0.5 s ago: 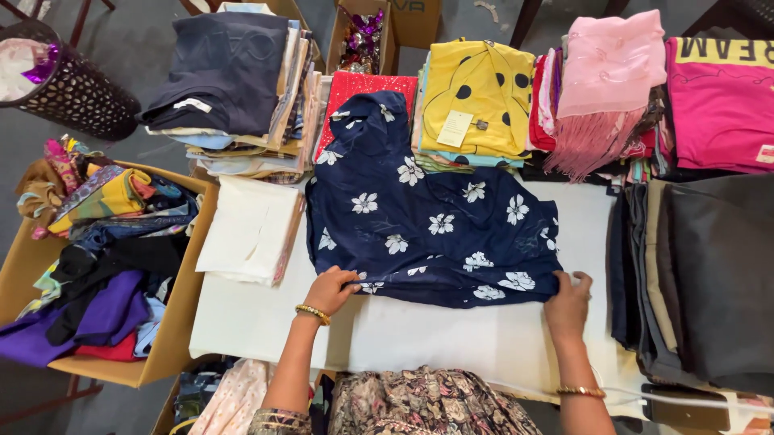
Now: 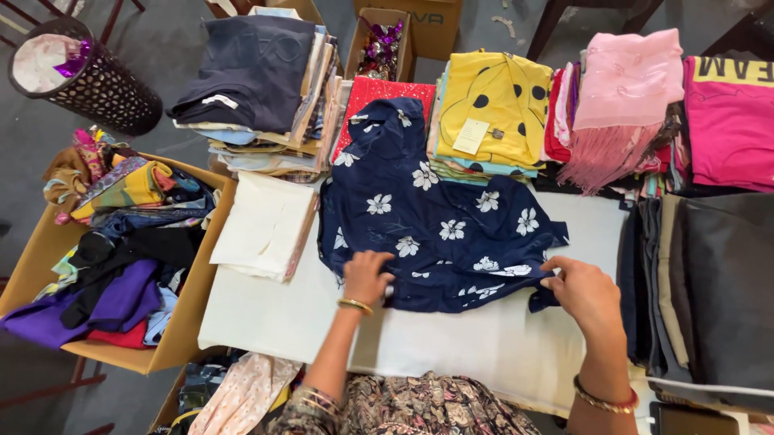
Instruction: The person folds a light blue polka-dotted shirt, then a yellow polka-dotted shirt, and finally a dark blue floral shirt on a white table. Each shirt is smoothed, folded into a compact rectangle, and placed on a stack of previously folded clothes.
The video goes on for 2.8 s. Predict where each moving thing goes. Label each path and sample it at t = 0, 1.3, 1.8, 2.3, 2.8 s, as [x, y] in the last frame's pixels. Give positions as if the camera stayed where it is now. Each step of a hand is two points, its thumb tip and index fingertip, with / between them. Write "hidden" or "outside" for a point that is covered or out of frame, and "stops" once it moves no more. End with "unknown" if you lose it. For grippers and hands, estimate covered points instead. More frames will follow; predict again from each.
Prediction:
left hand: [392, 280]/[391, 257] [354, 294]/[365, 287] [417, 292]/[422, 267] [350, 256]/[352, 252] [316, 299]/[280, 291]
right hand: [542, 284]/[542, 270] [525, 306]/[519, 292] [499, 274]/[503, 274] [510, 276]/[518, 259] [494, 288]/[521, 271]

